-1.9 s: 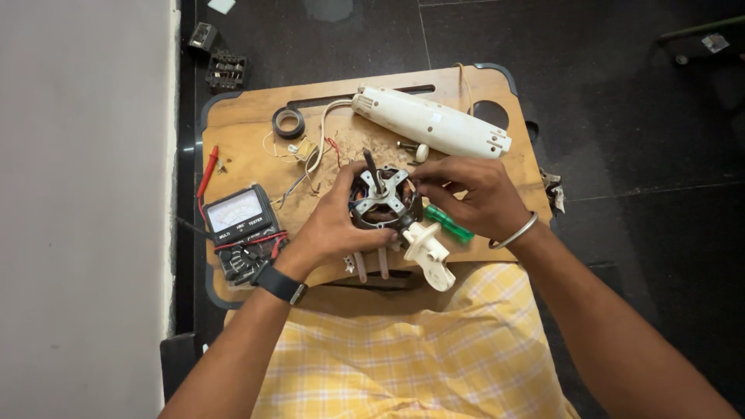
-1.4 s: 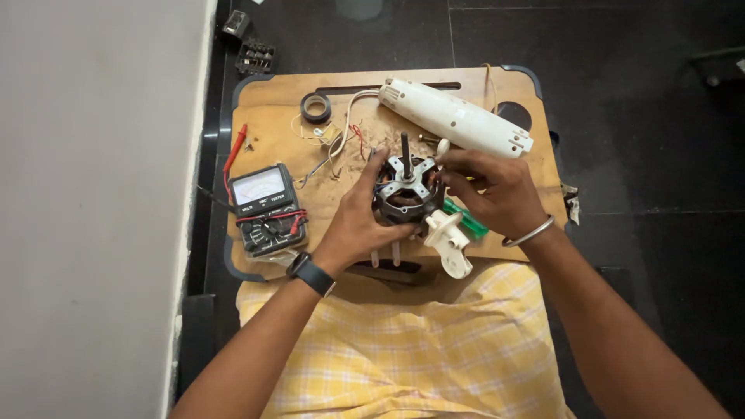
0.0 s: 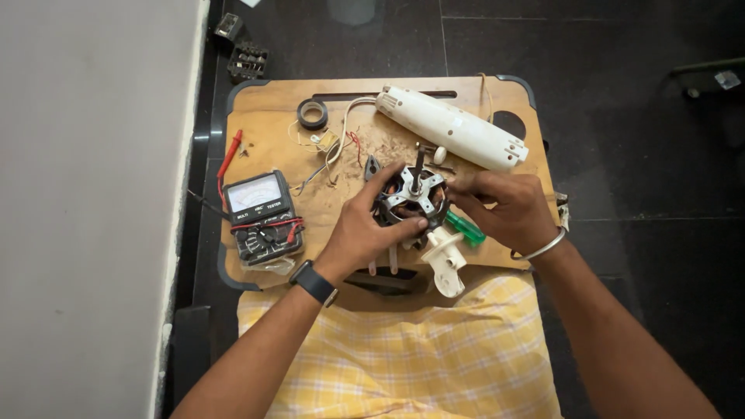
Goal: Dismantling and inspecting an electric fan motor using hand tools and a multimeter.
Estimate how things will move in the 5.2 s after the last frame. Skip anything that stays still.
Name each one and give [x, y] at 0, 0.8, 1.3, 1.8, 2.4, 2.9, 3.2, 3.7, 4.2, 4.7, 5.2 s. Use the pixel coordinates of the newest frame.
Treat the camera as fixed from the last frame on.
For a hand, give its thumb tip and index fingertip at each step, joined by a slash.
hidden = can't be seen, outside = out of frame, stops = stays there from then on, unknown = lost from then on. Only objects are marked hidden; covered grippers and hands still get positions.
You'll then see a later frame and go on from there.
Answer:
electric fan motor with white bracket: [416, 200] [413, 207] [413, 217] [413, 218] [414, 215] [413, 215] [412, 214] stops
long metal bolt: hidden hidden hidden hidden [448, 203] [443, 207] [440, 210] [449, 201] [455, 186] [454, 198] [451, 200]
left hand: [422, 227]/[402, 163] [419, 238]/[398, 169] [421, 251]/[394, 174] [415, 248]/[403, 176] [414, 246]/[405, 174] [414, 247]/[405, 174] [412, 247]/[402, 173] [412, 245]/[400, 173] [415, 240]/[399, 172] [419, 243]/[401, 175] [422, 242]/[402, 173]
right hand: [448, 198]/[451, 185] [447, 202]/[446, 190] [439, 220]/[440, 210] [447, 213]/[446, 209] [456, 200]/[455, 192] [451, 199]/[450, 188] [446, 202]/[445, 194] [458, 191]/[457, 178] [467, 187]/[470, 176] [470, 187]/[468, 179] [462, 189]/[463, 179]

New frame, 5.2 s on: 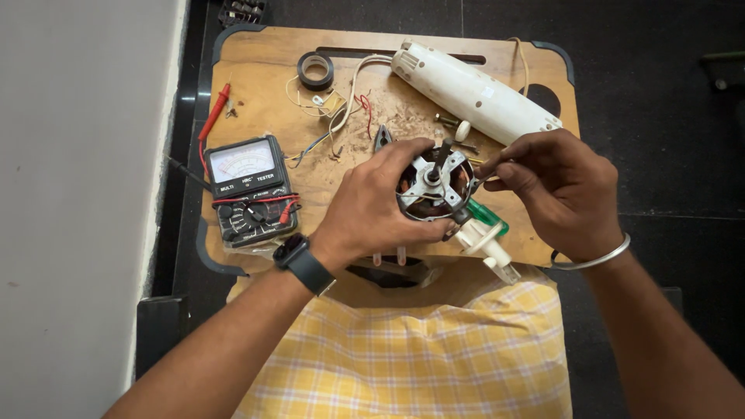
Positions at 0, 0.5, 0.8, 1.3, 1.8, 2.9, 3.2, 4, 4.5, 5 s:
electric fan motor with white bracket: [435, 186] [438, 189] [438, 191] [437, 190] [430, 197] [431, 192] [433, 192] [430, 193] [435, 190] [446, 214]
long metal bolt: [488, 178] [478, 179] hidden hidden hidden [460, 159] [464, 162] [461, 164] [534, 130] [490, 144]
left hand: [446, 227]/[427, 141] [448, 223]/[429, 143] [455, 225]/[429, 149] [454, 226]/[422, 142] [434, 242]/[427, 144] [438, 233]/[427, 145] [439, 232]/[427, 146] [433, 235]/[423, 146] [435, 234]/[417, 141] [424, 234]/[432, 166]
right hand: [503, 165]/[506, 153] [491, 172]/[494, 160] [482, 182]/[484, 170] [482, 190]/[470, 179] [475, 192]/[455, 181] [472, 168]/[466, 158] [470, 173]/[472, 163] [471, 173]/[475, 171] [526, 131]/[538, 129] [508, 150]/[517, 135]

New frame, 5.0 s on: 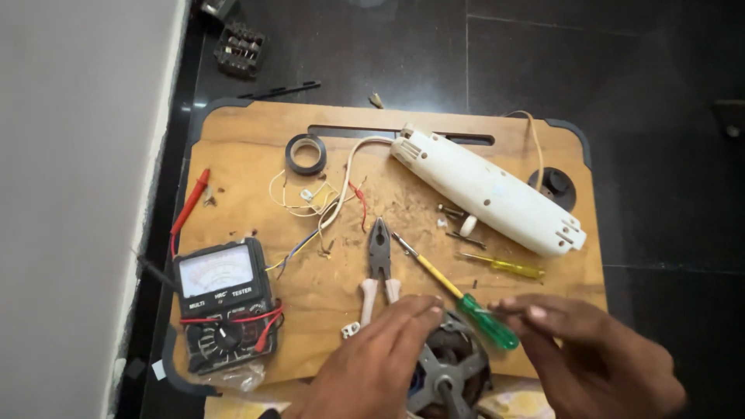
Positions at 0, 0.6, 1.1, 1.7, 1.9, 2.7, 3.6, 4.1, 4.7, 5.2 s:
electric fan motor with white bracket: [448, 372] [457, 364] [461, 366] [458, 366] [456, 367] [460, 360] [460, 356] [460, 361] [454, 367] [455, 375]
long metal bolt: [501, 311] [491, 307] [485, 317] [461, 316] [460, 318] [485, 311] [465, 308] [459, 311] [463, 310] [470, 308]
left hand: [422, 392]/[431, 310] [416, 355]/[428, 313] outside/[434, 308] outside/[437, 308] outside/[434, 307] outside/[436, 310] outside/[435, 303] outside/[435, 300] outside/[436, 304] outside/[434, 310]
right hand: [521, 320]/[533, 309] [512, 311]/[523, 298] [501, 315]/[520, 309] [478, 334]/[490, 330] [479, 337]/[483, 332] [527, 366]/[513, 320] [490, 329]/[495, 313] [482, 331]/[485, 321] [513, 331]/[484, 304] [494, 318]/[502, 295]

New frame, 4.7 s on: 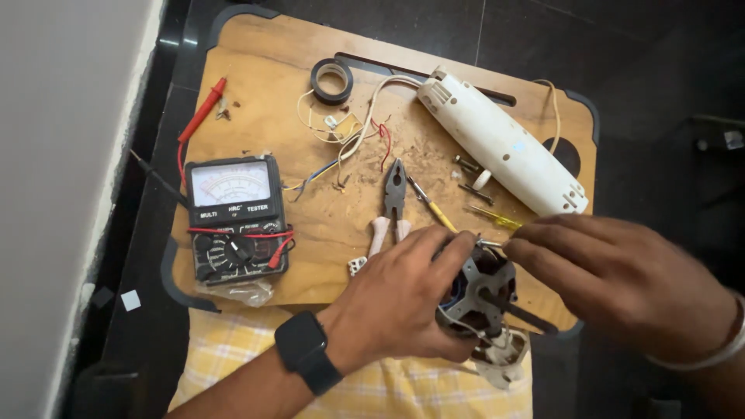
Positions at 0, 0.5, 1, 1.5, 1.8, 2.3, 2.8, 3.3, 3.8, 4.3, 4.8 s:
electric fan motor with white bracket: [477, 293] [477, 300] [477, 279] [475, 272] [480, 276] [473, 282] [470, 282] [473, 292] [474, 288] stops
green-handled screwdriver: [445, 221] [445, 221] [445, 221] [445, 221] [445, 221] [445, 221] [445, 221] [559, 246] outside outside outside
long metal bolt: [492, 244] [497, 246] [500, 236] [502, 235] [514, 238] [503, 241] [501, 240] [508, 247] [506, 247] [512, 246] [511, 242]
left hand: [473, 354]/[469, 234] [484, 360]/[467, 238] [475, 338]/[473, 224] [466, 327]/[477, 222] [467, 334]/[476, 222] [463, 336]/[472, 227] [466, 337]/[472, 228] [473, 347]/[481, 237] [473, 344]/[481, 236] [466, 342]/[482, 237] [471, 337]/[487, 235]
right hand: [538, 270]/[517, 240] [520, 257]/[534, 236] [516, 246]/[539, 239] [512, 243]/[545, 256] [533, 264]/[554, 247] [524, 253]/[534, 239] [531, 250]/[533, 246] [596, 261]/[602, 248] outside outside outside

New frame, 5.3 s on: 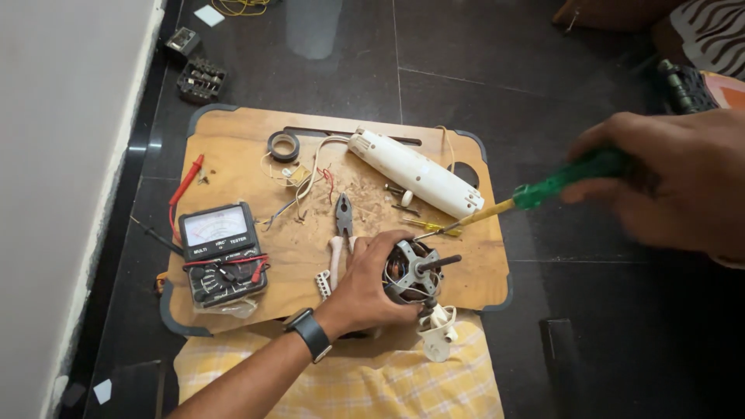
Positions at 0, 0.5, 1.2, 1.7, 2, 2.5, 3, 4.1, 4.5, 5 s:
green-handled screwdriver: [519, 201] [525, 209] [527, 209] [492, 208] [521, 224] [478, 208] [513, 204] [474, 211] [494, 220] [468, 214]
right hand: [568, 193]/[580, 160] [584, 196]/[613, 186] [555, 189]/[605, 213] [558, 200]/[570, 168] [537, 214]/[586, 239] [536, 172]/[530, 156] [544, 202]/[568, 181] [526, 177]/[522, 155] [517, 214]/[548, 213] [517, 188]/[540, 172]

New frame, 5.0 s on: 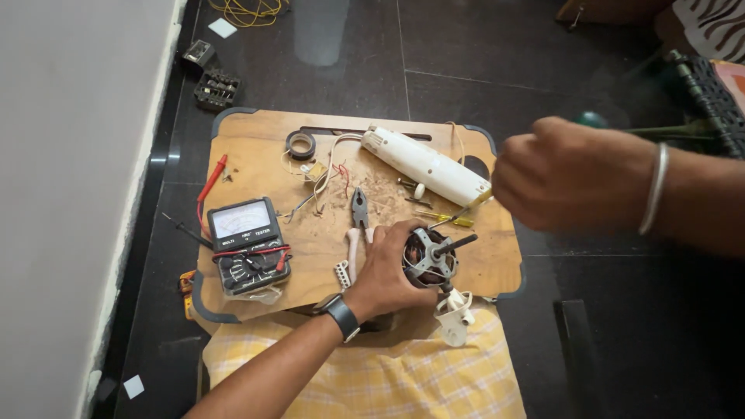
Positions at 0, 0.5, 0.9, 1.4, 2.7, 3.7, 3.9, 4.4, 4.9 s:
green-handled screwdriver: [481, 199] [520, 224] [474, 252] [455, 235] stops
pliers with pale pink handles: [360, 226] [360, 226] [360, 226] [362, 213] [515, 207] [488, 235] [490, 229] [492, 221] [469, 236]
right hand: [523, 180]/[545, 164] [532, 223]/[548, 243] [474, 265]/[472, 251] [374, 213]/[392, 217] [505, 240]/[506, 200] [493, 274]/[487, 231] stops

